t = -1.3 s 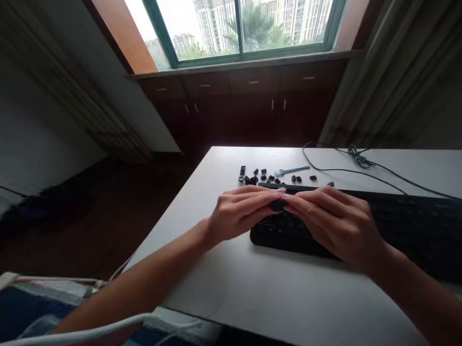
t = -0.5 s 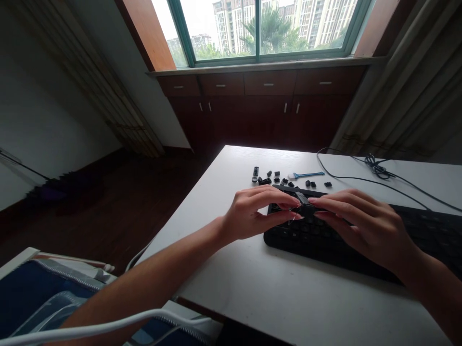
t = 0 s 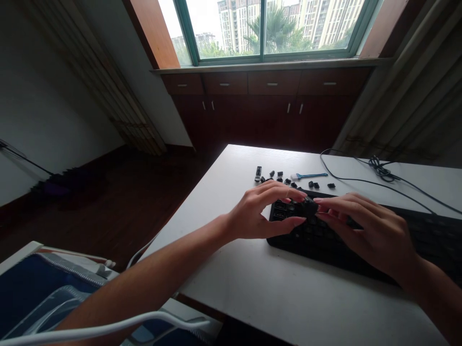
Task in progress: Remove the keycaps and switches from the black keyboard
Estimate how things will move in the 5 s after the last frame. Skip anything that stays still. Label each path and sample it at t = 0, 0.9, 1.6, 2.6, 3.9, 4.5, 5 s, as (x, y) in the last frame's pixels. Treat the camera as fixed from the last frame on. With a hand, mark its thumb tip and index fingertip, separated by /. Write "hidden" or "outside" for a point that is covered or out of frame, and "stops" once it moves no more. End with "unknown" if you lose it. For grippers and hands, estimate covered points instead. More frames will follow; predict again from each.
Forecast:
black keycap puller tool with wire loops: (307, 207) (299, 197) (288, 190) (297, 201) (289, 204) (285, 198) (291, 210)
left hand: (302, 225)/(309, 199) (291, 206)/(307, 186) (285, 202)/(297, 177) (293, 213)/(309, 189) (292, 212)/(302, 192) (288, 202)/(303, 184) (297, 208)/(311, 199)
right hand: (323, 218)/(318, 204) (338, 201)/(329, 187) (325, 205)/(320, 191) (320, 212)/(319, 188) (322, 210)/(319, 188) (325, 207)/(324, 194) (330, 204)/(321, 205)

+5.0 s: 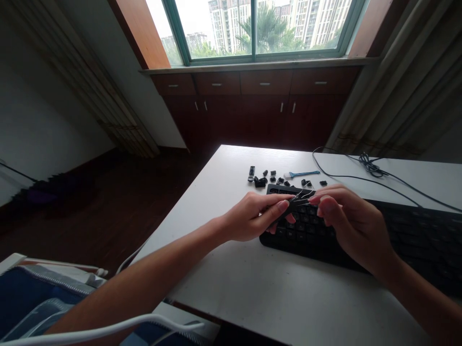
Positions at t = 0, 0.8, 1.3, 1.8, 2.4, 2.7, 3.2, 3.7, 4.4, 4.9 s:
black keycap puller tool with wire loops: (283, 210) (283, 215) (283, 215) (274, 199) (299, 200) (305, 194) (307, 195) (327, 200) (335, 203) (335, 201)
left hand: (288, 208)/(302, 197) (288, 213)/(306, 201) (288, 213)/(305, 204) (280, 187)/(292, 182) (285, 198)/(287, 186) (281, 194)/(282, 182) (271, 177)/(277, 177) (285, 206)/(289, 191) (289, 213)/(292, 193) (290, 211)/(290, 189)
right hand: (320, 202)/(311, 204) (325, 198)/(316, 211) (323, 203)/(313, 210) (310, 206)/(303, 209) (300, 213)/(299, 199) (311, 203)/(311, 193) (310, 205)/(315, 194) (313, 203)/(305, 191) (313, 206)/(304, 194) (312, 205)/(302, 191)

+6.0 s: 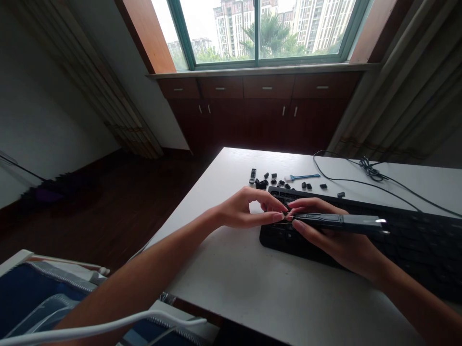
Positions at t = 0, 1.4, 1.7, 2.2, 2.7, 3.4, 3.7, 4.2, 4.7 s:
black keycap puller tool with wire loops: (334, 222) (345, 231) (349, 215) (349, 207) (349, 206) (347, 213) (344, 221) (343, 224) (340, 222)
left hand: (281, 219)/(290, 214) (287, 235)/(289, 220) (290, 230)/(293, 210) (291, 215)/(287, 213) (287, 203)/(287, 206) (288, 212)/(288, 199) (286, 210)/(284, 203) (287, 208)/(284, 209) (284, 207)/(284, 208)
right hand: (295, 225)/(289, 209) (295, 226)/(292, 212) (326, 195)/(299, 203) (332, 189)/(302, 204) (329, 190)/(300, 198) (309, 207)/(298, 205) (301, 214)/(294, 205) stops

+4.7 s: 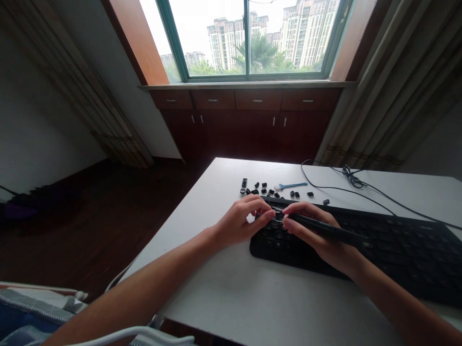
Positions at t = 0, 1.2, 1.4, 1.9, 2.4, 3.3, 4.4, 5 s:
black keycap puller tool with wire loops: (325, 230) (321, 238) (325, 244) (328, 239) (327, 235) (324, 240) (318, 246) (324, 239)
left hand: (274, 217)/(274, 218) (279, 231)/(275, 226) (276, 225)/(275, 222) (274, 222)/(276, 219) (281, 225)/(281, 220) (277, 228)/(279, 224) (275, 228)/(279, 221) (274, 224)/(278, 215)
right hand: (287, 223)/(285, 215) (285, 224)/(287, 213) (288, 227)/(287, 217) (289, 221)/(287, 218) (287, 216)/(286, 212) (285, 223)/(283, 218) (284, 226)/(285, 217) (286, 224)/(284, 206)

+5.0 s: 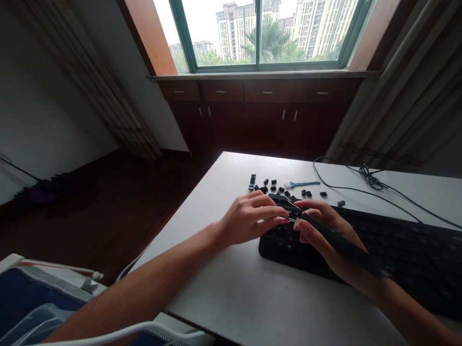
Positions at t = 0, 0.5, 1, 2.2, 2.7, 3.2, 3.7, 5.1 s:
black keycap puller tool with wire loops: (341, 244) (335, 246) (341, 248) (326, 248) (332, 229) (340, 235) (355, 249) (332, 226)
right hand: (298, 225)/(296, 205) (296, 227)/(297, 212) (297, 225)/(296, 219) (293, 231)/(297, 204) (301, 219)/(302, 200) (303, 221)/(294, 209) (295, 232)/(297, 230) (288, 241)/(292, 244)

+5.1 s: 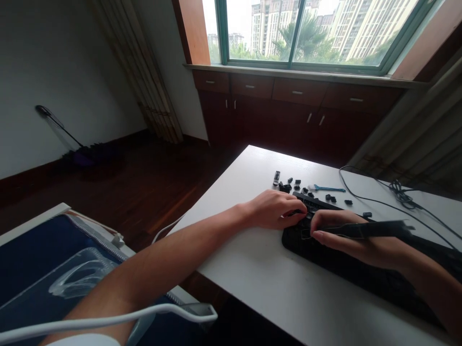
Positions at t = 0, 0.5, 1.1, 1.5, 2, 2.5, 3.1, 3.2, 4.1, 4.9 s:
black keycap puller tool with wire loops: (365, 230) (340, 212) (338, 210) (327, 207) (341, 222) (342, 222) (339, 216) (347, 219) (336, 226) (327, 219)
left hand: (302, 216)/(306, 214) (299, 217)/(301, 215) (299, 215)/(302, 216) (298, 213)/(302, 216) (298, 213)/(306, 213) (297, 211)/(309, 212) (308, 219)/(321, 212) (307, 226)/(319, 214) (309, 256)/(330, 223) (312, 243)/(331, 214)
right hand: (315, 236)/(317, 239) (305, 230)/(307, 236) (308, 237)/(303, 230) (303, 234)/(299, 229) (304, 235)/(302, 227) (303, 236)/(301, 226) (305, 234)/(302, 230) (309, 228)/(306, 230) (301, 231)/(298, 231) (307, 219)/(305, 235)

